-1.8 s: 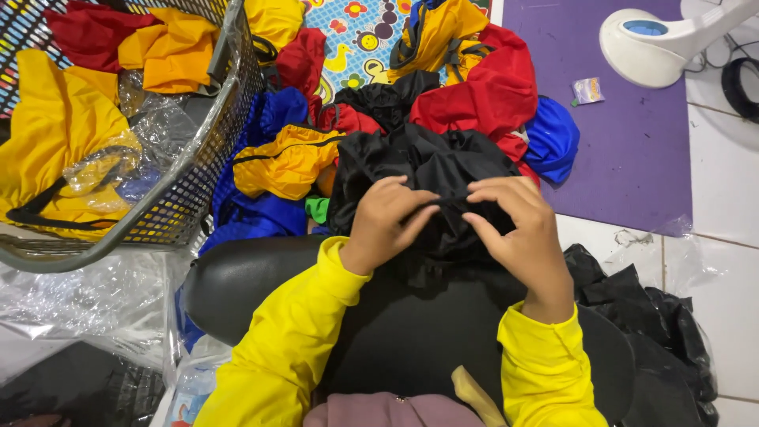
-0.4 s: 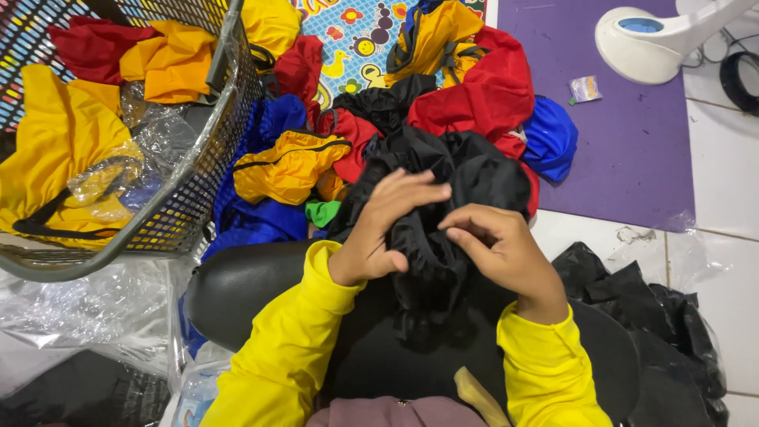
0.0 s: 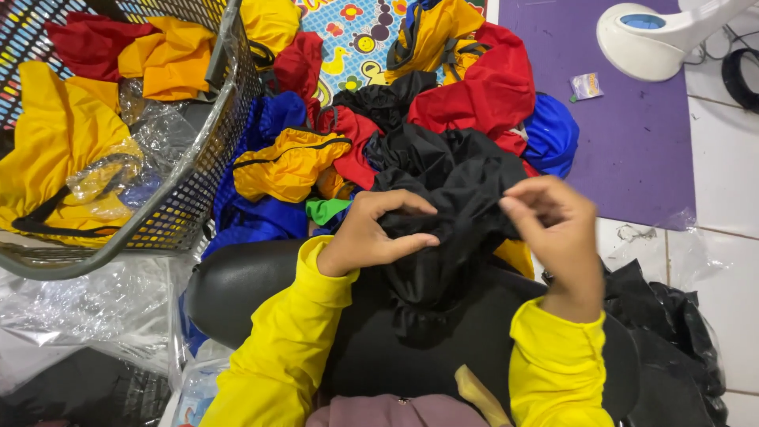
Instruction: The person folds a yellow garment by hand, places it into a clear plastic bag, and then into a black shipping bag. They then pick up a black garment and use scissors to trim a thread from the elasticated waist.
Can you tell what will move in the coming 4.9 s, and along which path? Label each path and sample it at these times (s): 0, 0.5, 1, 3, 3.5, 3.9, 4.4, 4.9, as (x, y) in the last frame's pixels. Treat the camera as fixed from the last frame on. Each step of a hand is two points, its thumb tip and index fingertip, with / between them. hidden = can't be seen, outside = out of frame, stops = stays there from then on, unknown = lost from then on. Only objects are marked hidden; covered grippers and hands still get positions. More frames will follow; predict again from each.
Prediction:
black elasticated garment: (445, 231) (462, 232) (464, 229) (440, 278) (469, 229) (447, 266) (413, 220) (430, 209)
black-handled scissors: hidden hidden hidden hidden outside (589, 321) (536, 197) (515, 209)
left hand: (437, 240)/(437, 211) (428, 252)/(423, 186) (419, 261)/(417, 180) (403, 267)/(404, 271) (487, 305)/(484, 240) (455, 256)/(453, 246) (418, 177)/(419, 186) (446, 158)/(423, 157)
right hand: (505, 201)/(507, 191) (559, 185)/(565, 184) (564, 179)/(570, 179) outside outside (545, 367)/(555, 242) (499, 203)/(504, 176) (483, 220)/(482, 182)

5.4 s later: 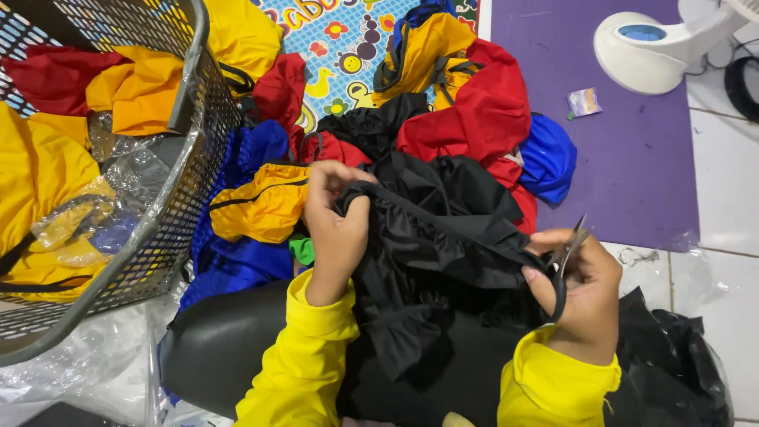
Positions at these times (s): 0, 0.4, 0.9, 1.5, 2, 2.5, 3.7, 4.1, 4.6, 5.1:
black elasticated garment: (427, 261) (414, 296) (438, 260) (448, 282) (457, 281) (422, 270) (458, 271) (457, 282) (451, 274) (426, 236)
black-handled scissors: (562, 263) (546, 284) (565, 260) (593, 263) (617, 257) (530, 266) (618, 266) (612, 268) (548, 280) (510, 270)
left hand: (357, 201)/(347, 181) (494, 296)/(500, 279) (453, 266)/(438, 258) (390, 214)/(393, 237) (397, 219)/(402, 233) (469, 275)/(462, 261) (396, 237)/(381, 249) (356, 203)/(347, 196) (475, 264)/(445, 264) (417, 283)/(393, 284)
right hand: (526, 266)/(540, 239) (506, 287)/(520, 263) (541, 243)/(553, 237) (545, 273)/(567, 260) (575, 262)/(593, 245) (481, 267)/(502, 261) (603, 253)/(630, 251) (562, 246)/(594, 249) (492, 266)/(526, 265) (497, 253)/(517, 263)

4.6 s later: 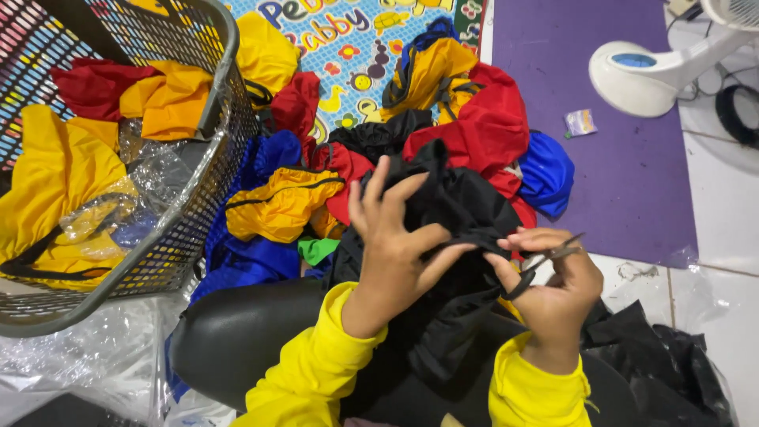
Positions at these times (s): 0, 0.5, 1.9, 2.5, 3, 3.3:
black elasticated garment: (451, 255) (428, 220) (466, 249) (440, 239) (451, 262) (433, 266)
black-handled scissors: (540, 261) (506, 257) (581, 277) (546, 244) (547, 256) (543, 270)
left hand: (472, 244)/(445, 245) (419, 259)/(397, 257) (392, 202)/(374, 238) (375, 161)/(388, 189) (429, 230)/(441, 194) (499, 293)/(502, 265)
right hand: (489, 250)/(519, 247) (494, 243)/(512, 248) (536, 256)/(571, 261) (516, 249)/(526, 245) (527, 286)/(527, 270) (513, 297)/(518, 285)

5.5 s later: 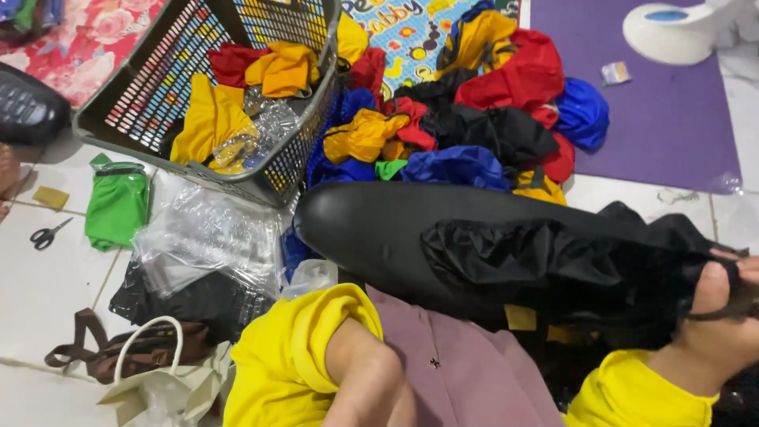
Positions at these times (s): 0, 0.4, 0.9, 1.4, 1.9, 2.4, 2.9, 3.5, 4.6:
black elasticated garment: (557, 270) (543, 254) (480, 259) (458, 260) (455, 269) (525, 292) (521, 288) (483, 268) (485, 261)
black-handled scissors: (729, 308) (659, 272) (610, 286) (605, 289) (523, 295) (680, 259) (666, 235) (559, 294) (554, 312)
right hand: (722, 262)/(734, 276) (588, 255)/(623, 259) (577, 289)/(595, 277) (563, 277)/(587, 279) (509, 282)/(518, 278) (632, 265)/(649, 265) (618, 228)/(640, 234) (518, 289)/(540, 285) (545, 313)/(570, 305)

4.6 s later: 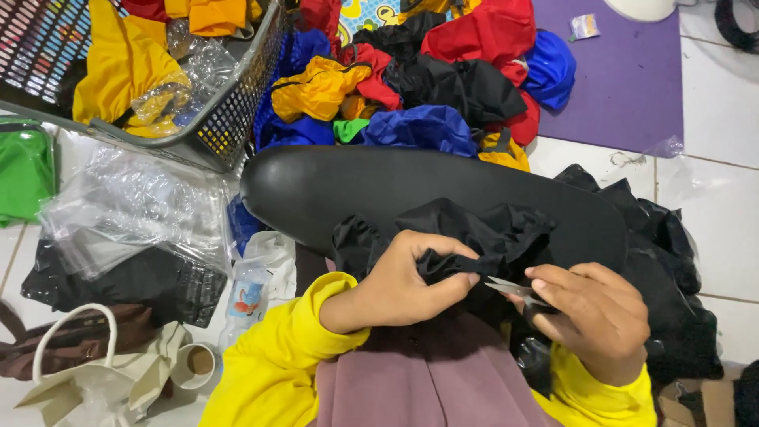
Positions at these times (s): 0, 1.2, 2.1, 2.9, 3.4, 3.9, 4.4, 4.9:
black elasticated garment: (457, 243) (450, 250) (451, 249) (453, 249) (434, 257) (374, 229) (368, 222) (455, 221)
black-handled scissors: (524, 293) (531, 294) (531, 294) (530, 295) (578, 256) (540, 206) (488, 178) (559, 252)
left hand: (475, 273)/(482, 275) (477, 282)/(486, 285) (476, 285)/(488, 288) (477, 284)/(487, 288) (408, 257)/(412, 264) (323, 254)/(328, 256) (313, 299)/(313, 284) (417, 284)/(449, 239)
right hand: (514, 293)/(541, 287) (532, 291)/(552, 290) (547, 302)/(554, 289) (532, 292)/(557, 303) (538, 260)/(583, 245) (504, 198)/(530, 196) (491, 180)/(486, 164) (540, 224)/(559, 235)

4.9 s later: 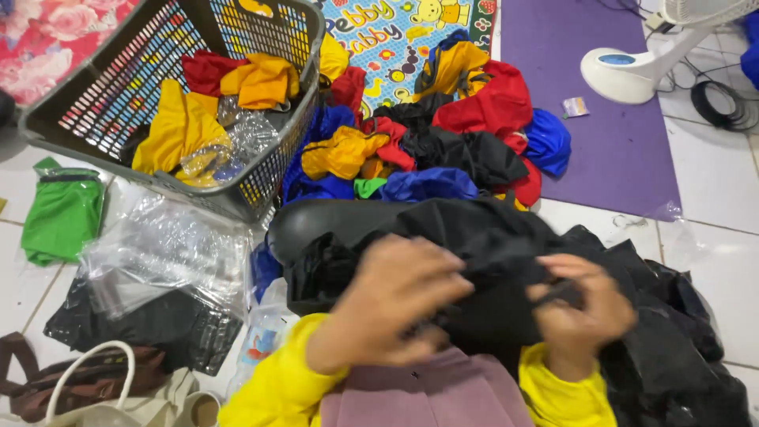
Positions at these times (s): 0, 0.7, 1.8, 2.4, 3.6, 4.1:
black elasticated garment: (463, 261) (468, 274) (496, 289) (513, 187) (452, 257) (459, 263)
black-handled scissors: (560, 293) (597, 268) (606, 281) (478, 321) (586, 282) (602, 275)
left hand: (430, 316)/(458, 273) (451, 259)/(460, 242) (546, 296)/(564, 234) (538, 143)/(523, 144) (493, 287)/(459, 288) (479, 282)/(485, 272)
right hand: (540, 267)/(558, 278) (564, 257)/(595, 262) (559, 276)/(594, 266) (454, 304)/(482, 304) (531, 275)/(557, 280) (559, 252)/(586, 265)

